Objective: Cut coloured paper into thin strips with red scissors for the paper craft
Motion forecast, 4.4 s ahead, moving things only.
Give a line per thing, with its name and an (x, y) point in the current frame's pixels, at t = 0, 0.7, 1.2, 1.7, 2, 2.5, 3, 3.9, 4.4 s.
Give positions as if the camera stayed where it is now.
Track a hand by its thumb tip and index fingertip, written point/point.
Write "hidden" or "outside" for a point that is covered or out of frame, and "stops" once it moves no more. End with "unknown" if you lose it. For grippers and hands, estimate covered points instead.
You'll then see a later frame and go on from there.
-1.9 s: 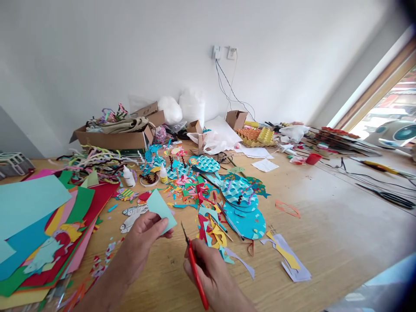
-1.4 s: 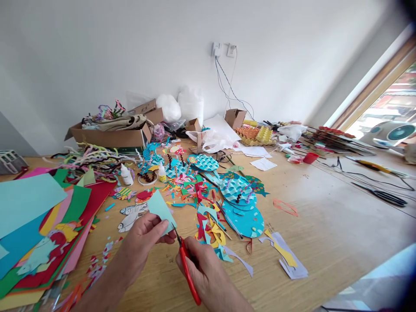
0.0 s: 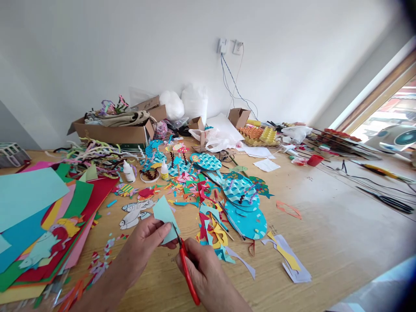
light blue paper piece: (166, 218) (167, 222) (170, 227) (172, 234) (172, 234) (174, 237) (173, 239) (176, 255) (176, 260)
left hand: (173, 225)/(176, 233) (172, 222)/(176, 221) (177, 228)/(180, 227) (178, 236)/(184, 235) (177, 231)/(183, 230) (176, 232)/(175, 242) (177, 233)/(177, 241) (180, 241)/(179, 252) (181, 244)/(178, 256)
right hand: (179, 253)/(182, 269) (180, 255)/(188, 272) (181, 253)/(190, 271) (180, 255)/(189, 272) (181, 255)/(189, 272) (180, 256)/(188, 274) (180, 256)/(188, 273) (178, 257)/(181, 278) (178, 258)/(183, 278)

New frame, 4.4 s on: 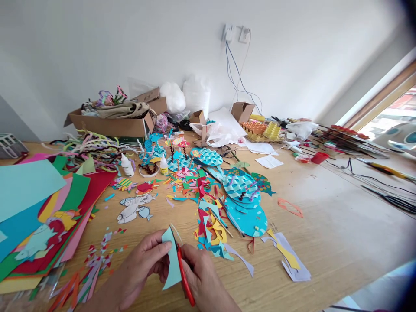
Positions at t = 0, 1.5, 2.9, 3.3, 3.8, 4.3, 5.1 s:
light blue paper piece: (172, 258) (155, 213) (158, 221) (162, 225) (163, 229) (165, 230) (170, 240)
left hand: (178, 242)/(175, 254) (166, 222)/(167, 229) (166, 223)/(166, 232) (169, 226)/(168, 236) (173, 233)/(169, 243) (168, 227)/(173, 228) (174, 234)/(175, 242)

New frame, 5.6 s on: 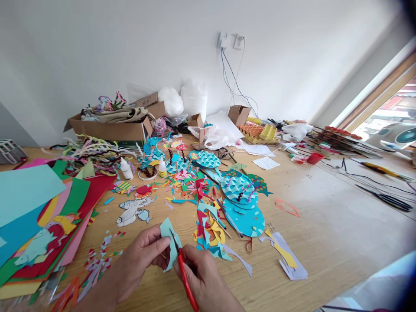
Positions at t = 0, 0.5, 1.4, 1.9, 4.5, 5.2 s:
red scissors: (184, 273) (183, 274) (184, 271) (185, 269) (206, 241) (194, 224)
light blue paper piece: (170, 243) (171, 247) (173, 249) (173, 252) (183, 234) (169, 218)
left hand: (174, 238)/(176, 247) (177, 241)/(176, 251) (181, 244)/(179, 255) (181, 246)/(178, 258) (188, 254)/(186, 253) (175, 221)/(170, 229)
right hand: (178, 261)/(185, 276) (178, 262)/(186, 277) (177, 261)/(182, 276) (178, 255)/(182, 276) (184, 248)/(191, 244) (176, 231)/(184, 227)

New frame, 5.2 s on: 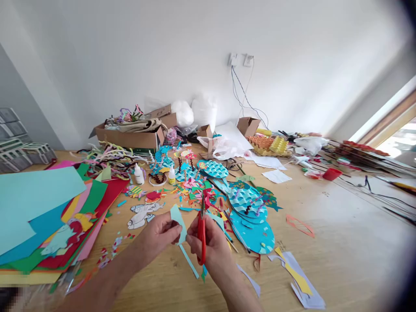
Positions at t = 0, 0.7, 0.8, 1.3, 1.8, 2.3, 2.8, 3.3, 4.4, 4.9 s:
red scissors: (202, 232) (198, 261) (195, 263) (190, 265) (189, 265) (190, 266) (189, 268) stops
light blue paper piece: (178, 224) (171, 200) (172, 200) (174, 206) (175, 208) (175, 211) (175, 215) (176, 220) (177, 226) (179, 231)
left hand: (184, 227)/(179, 235) (178, 215)/(177, 224) (178, 215)/(178, 224) (182, 220)/(180, 229) (184, 223)/(182, 232) (184, 223)/(181, 232) (182, 223)/(180, 231) (182, 227)/(181, 236) (178, 223)/(179, 234) (182, 226)/(182, 238)
right hand: (185, 237)/(192, 234) (191, 252)/(195, 263) (188, 255)/(195, 268) (185, 253)/(191, 266) (183, 253)/(189, 266) (184, 253)/(191, 269) (183, 254)/(190, 271) (184, 255)/(191, 272) (184, 258)/(192, 274) (185, 257)/(193, 276)

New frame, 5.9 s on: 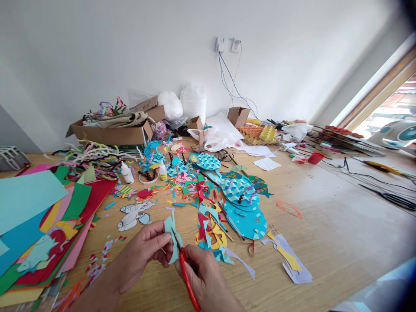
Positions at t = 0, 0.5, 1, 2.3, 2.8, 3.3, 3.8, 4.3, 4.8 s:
red scissors: (185, 272) (186, 274) (187, 275) (201, 261) (203, 259) (221, 292) (217, 303) (213, 299) (213, 299)
light blue paper piece: (172, 238) (174, 242) (175, 245) (150, 240) (144, 268) (138, 301) outside (143, 295) (157, 293)
left hand: (176, 234)/(175, 246) (178, 240)/(176, 252) (178, 247)/(181, 257) (154, 237)/(153, 246) unknown
right hand: (179, 257)/(183, 276) (177, 258)/(178, 277) (176, 260)/(176, 281) (188, 267)/(194, 263) (203, 257)/(202, 261) (224, 282)/(221, 286) (221, 299)/(219, 305) (217, 299)/(215, 303) (223, 308)/(219, 306)

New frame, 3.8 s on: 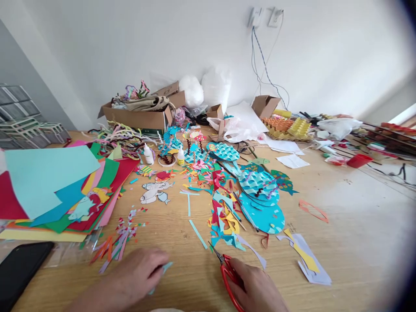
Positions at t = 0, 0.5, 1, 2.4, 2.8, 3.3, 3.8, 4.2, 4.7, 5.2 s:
red scissors: (229, 277) (225, 274) (226, 273) (280, 272) stops
light blue paper piece: (162, 273) (162, 257) (174, 258) (207, 255) (225, 258) (223, 260) stops
thin light blue paper strip: (190, 193) (190, 193) (190, 193) (190, 193) (190, 193) (190, 193) (192, 197) (194, 201) (196, 205) (200, 213)
left hand: (164, 266)/(163, 278) (160, 259)/(158, 271) (179, 254)/(172, 266) (200, 245)/(203, 245) (196, 230)/(201, 236) (192, 205)/(195, 209) (194, 189)/(196, 197) (195, 197)/(195, 202) (190, 201)/(190, 205) (194, 209)/(192, 213)
right hand: (231, 276)/(228, 281) (227, 276)/(224, 279) (232, 284)/(228, 282) (212, 268)/(212, 273) (230, 274)/(231, 278) (228, 274)/(227, 276) (227, 276)/(224, 277) (228, 277)/(225, 279) (228, 278)/(225, 280) (229, 277)/(229, 281)

